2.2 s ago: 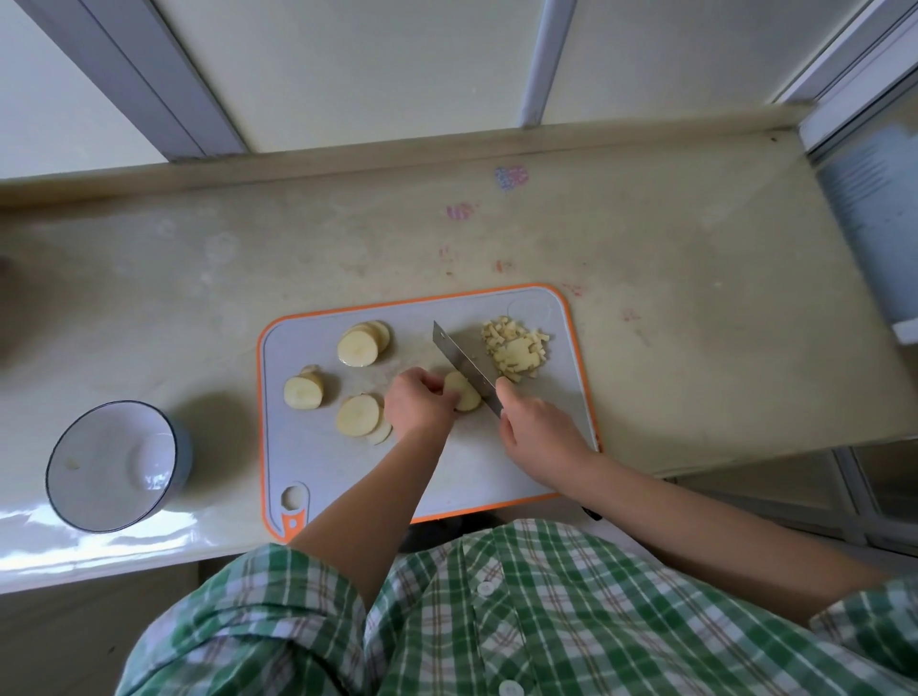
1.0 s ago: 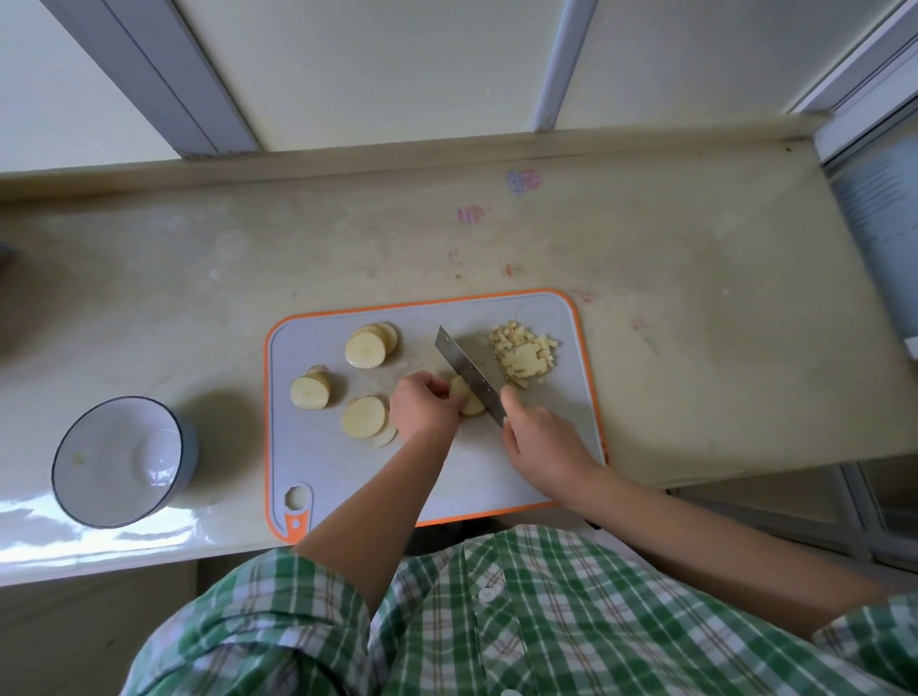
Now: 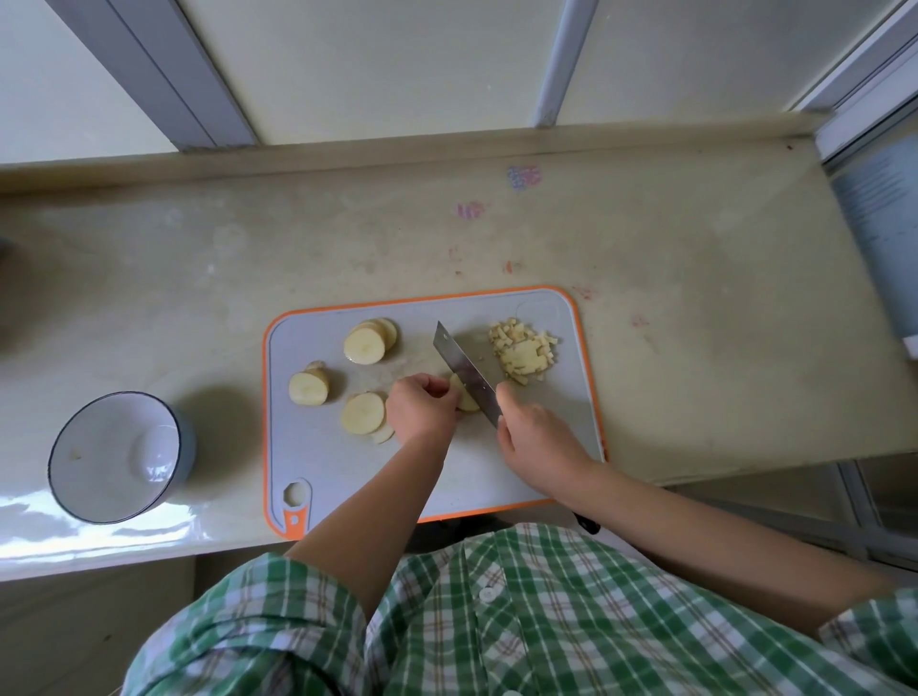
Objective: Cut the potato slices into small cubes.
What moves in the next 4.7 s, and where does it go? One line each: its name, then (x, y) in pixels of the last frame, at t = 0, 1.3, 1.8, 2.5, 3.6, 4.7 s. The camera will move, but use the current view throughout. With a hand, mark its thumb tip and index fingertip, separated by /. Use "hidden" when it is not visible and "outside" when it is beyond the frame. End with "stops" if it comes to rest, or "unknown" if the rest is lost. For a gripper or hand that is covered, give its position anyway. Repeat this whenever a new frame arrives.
steel cleaver with black handle: (468, 370) (461, 368) (462, 376) (480, 335) (490, 378) (480, 370)
stack of potato slices: (466, 392) (465, 394) (464, 397) (468, 388) (428, 388) (463, 389)
left hand: (458, 387)/(455, 391) (452, 392)/(453, 389) (447, 394)/(450, 398) (452, 392)/(441, 387) (436, 405)/(417, 377) (471, 407)/(452, 385)
right hand: (501, 414)/(497, 393) (496, 407)/(497, 399) (500, 416)/(497, 398) (509, 384)/(513, 383) (521, 417)/(525, 413) (515, 407)/(514, 401)

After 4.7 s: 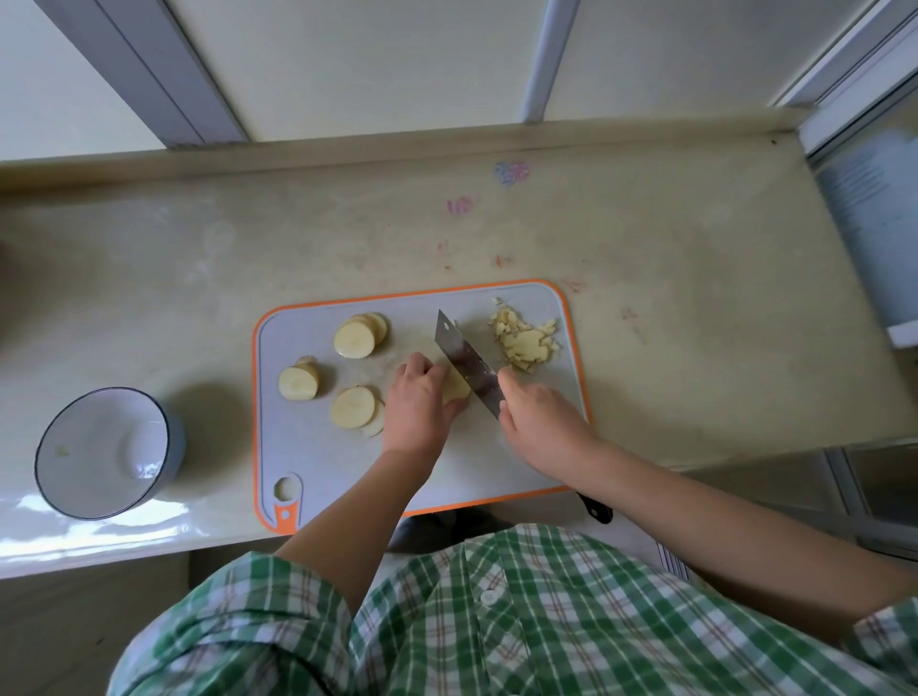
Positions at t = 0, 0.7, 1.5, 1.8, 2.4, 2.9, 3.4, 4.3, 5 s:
steel cleaver with black handle: (469, 362) (463, 350) (451, 345) (457, 363) (445, 354) (445, 371) (444, 353) (444, 364) (460, 372)
stack of potato slices: (453, 382) (451, 384) (450, 383) (448, 385) (448, 387) (448, 384) (446, 387) (442, 384) (483, 352)
left hand: (461, 399)/(442, 378) (463, 401)/(439, 370) (460, 399)/(440, 369) (453, 399)/(431, 378) (454, 400)/(434, 374) (447, 403)/(432, 392) (449, 401)/(430, 382) (434, 391)/(426, 384) (378, 368)/(371, 361)
right hand: (504, 397)/(503, 392) (497, 386)/(500, 381) (484, 382)/(486, 366) (493, 395)/(488, 376) (476, 391)/(480, 379) (485, 406)/(477, 382) (474, 392)/(477, 386) (475, 402)/(479, 385) (494, 404)/(501, 400)

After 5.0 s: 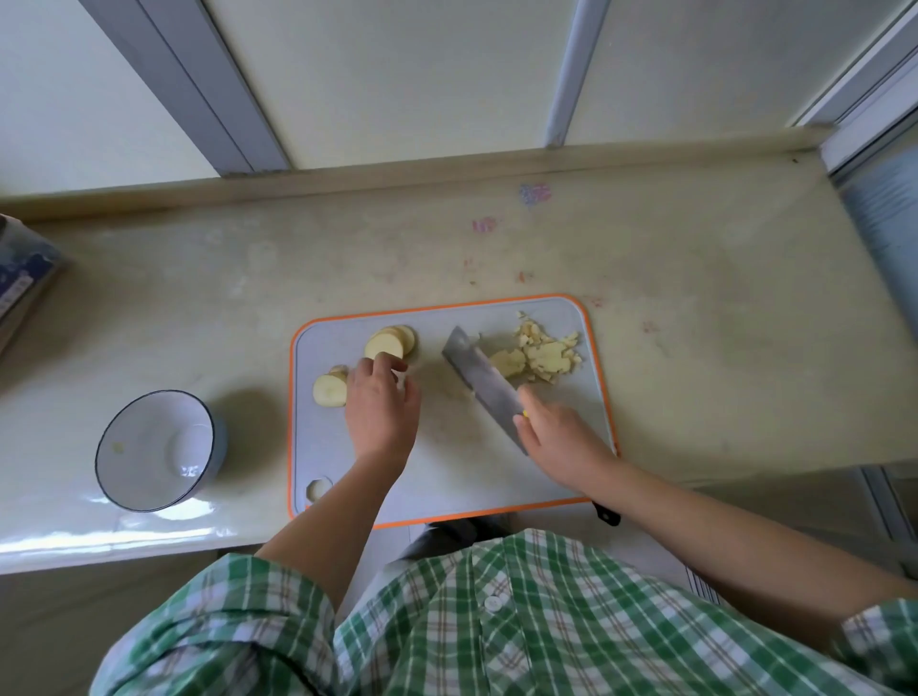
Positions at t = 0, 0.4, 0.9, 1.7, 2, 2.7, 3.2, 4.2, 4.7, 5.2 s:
steel cleaver with black handle: (485, 382) (490, 363) (490, 365) (461, 367) (455, 383) (507, 396) (492, 410) (485, 403) (472, 395) (474, 403)
stack of potato slices: (383, 349) (387, 349) (388, 348) (387, 353) (398, 356) (461, 412) stops
left hand: (406, 377)/(400, 370) (398, 368)/(384, 329) (396, 368)/(381, 337) (384, 375)/(381, 366) (388, 363)/(384, 365) (455, 418)/(438, 397) (474, 438)/(449, 409) (472, 432)/(453, 401) (471, 433)/(454, 399) (467, 433)/(449, 407)
right hand: (517, 413)/(524, 409) (525, 395)/(535, 398) (522, 395)/(534, 400) (488, 390)/(489, 389) (486, 400)/(491, 392) (538, 434)/(544, 432) (524, 449)/(526, 447) (521, 439)/(524, 442) (504, 433)/(505, 430) (509, 437)/(506, 425)

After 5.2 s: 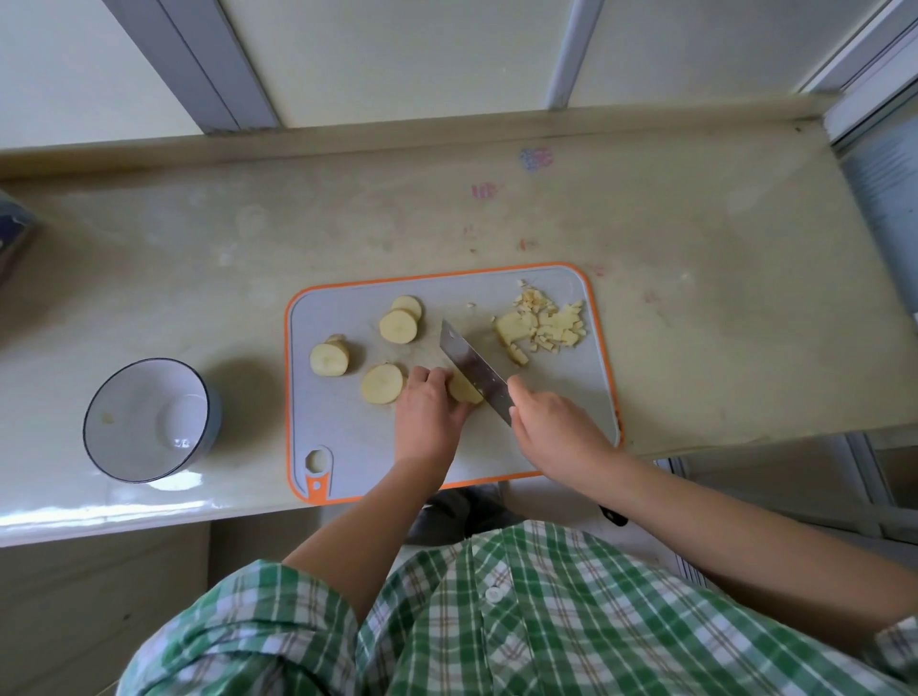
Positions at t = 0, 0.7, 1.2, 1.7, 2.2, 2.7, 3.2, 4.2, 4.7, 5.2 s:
steel cleaver with black handle: (478, 370) (467, 351) (461, 369) (465, 359) (462, 373) (481, 333) (534, 337) (506, 356) (495, 360) (482, 368)
left hand: (470, 401)/(451, 376) (470, 396)/(447, 378) (457, 399)/(449, 388) (451, 391)/(444, 390) (448, 389)/(447, 389) (452, 390)/(443, 376) (461, 399)/(471, 373) (473, 405)/(456, 362) (473, 408)/(448, 377) (473, 399)/(454, 370)
right hand: (514, 403)/(510, 392) (500, 385)/(503, 376) (499, 402)/(495, 385) (499, 395)/(501, 383) (499, 407)/(498, 400) (509, 374)/(516, 375) (562, 376)/(570, 381) (539, 389)/(543, 384) (525, 395)/(531, 396) (518, 403)/(513, 384)

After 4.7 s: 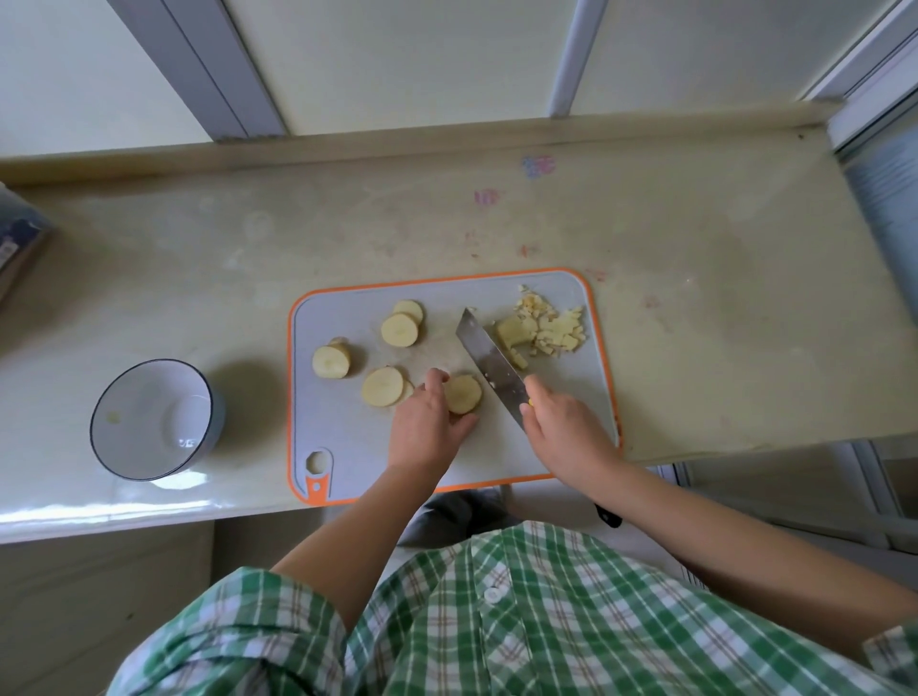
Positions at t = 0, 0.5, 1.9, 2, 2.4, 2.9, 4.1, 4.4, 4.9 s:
steel cleaver with black handle: (493, 364) (480, 373) (467, 379) (467, 379) (476, 387) (467, 389) (461, 388) (475, 383) (512, 362)
stack of potato slices: (460, 393) (467, 392) (459, 395) (459, 395) (458, 397) (456, 397) (455, 401) (455, 395) (536, 356)
left hand: (471, 412)/(447, 381) (472, 403)/(453, 375) (465, 410)/(450, 389) (467, 409)/(450, 389) (461, 405)/(438, 391) (461, 409)/(444, 395) (453, 407)/(438, 401) (434, 402)/(421, 388) (422, 395)/(420, 385)
right hand: (523, 400)/(528, 400) (516, 407)/(511, 389) (507, 423)/(501, 408) (504, 419)/(501, 403) (510, 418)/(512, 414) (506, 431)/(502, 416) (494, 421)/(500, 407) (506, 415)/(511, 416) (543, 390)/(548, 394)

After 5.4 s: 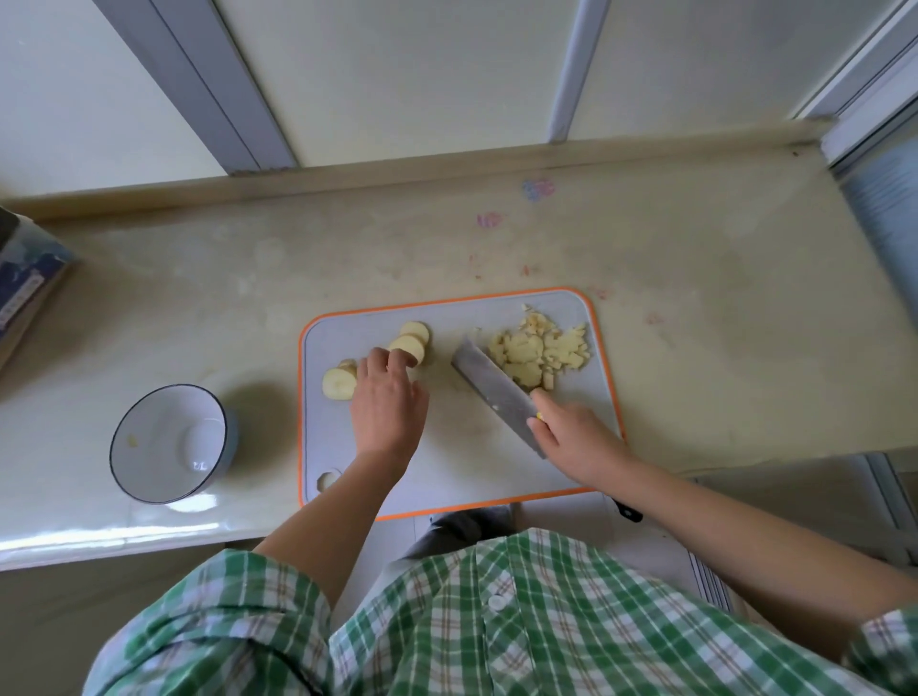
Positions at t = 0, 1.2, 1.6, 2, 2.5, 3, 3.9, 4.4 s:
steel cleaver with black handle: (498, 392) (510, 386) (512, 403) (507, 405) (502, 400) (493, 402) (492, 402) (480, 400)
stack of potato slices: (406, 349) (475, 416) stops
left hand: (411, 384)/(407, 366) (489, 439)/(453, 397) (476, 426)/(470, 388) (484, 427)/(463, 403) (486, 426)/(460, 406) (484, 427)/(463, 416) stops
right hand: (532, 415)/(542, 418) (546, 415)/(546, 407) (553, 435)/(561, 436) (544, 438)/(548, 439) (541, 429)/(546, 428) (538, 434)/(536, 431) (533, 431)/(532, 425) (520, 433)/(519, 422)

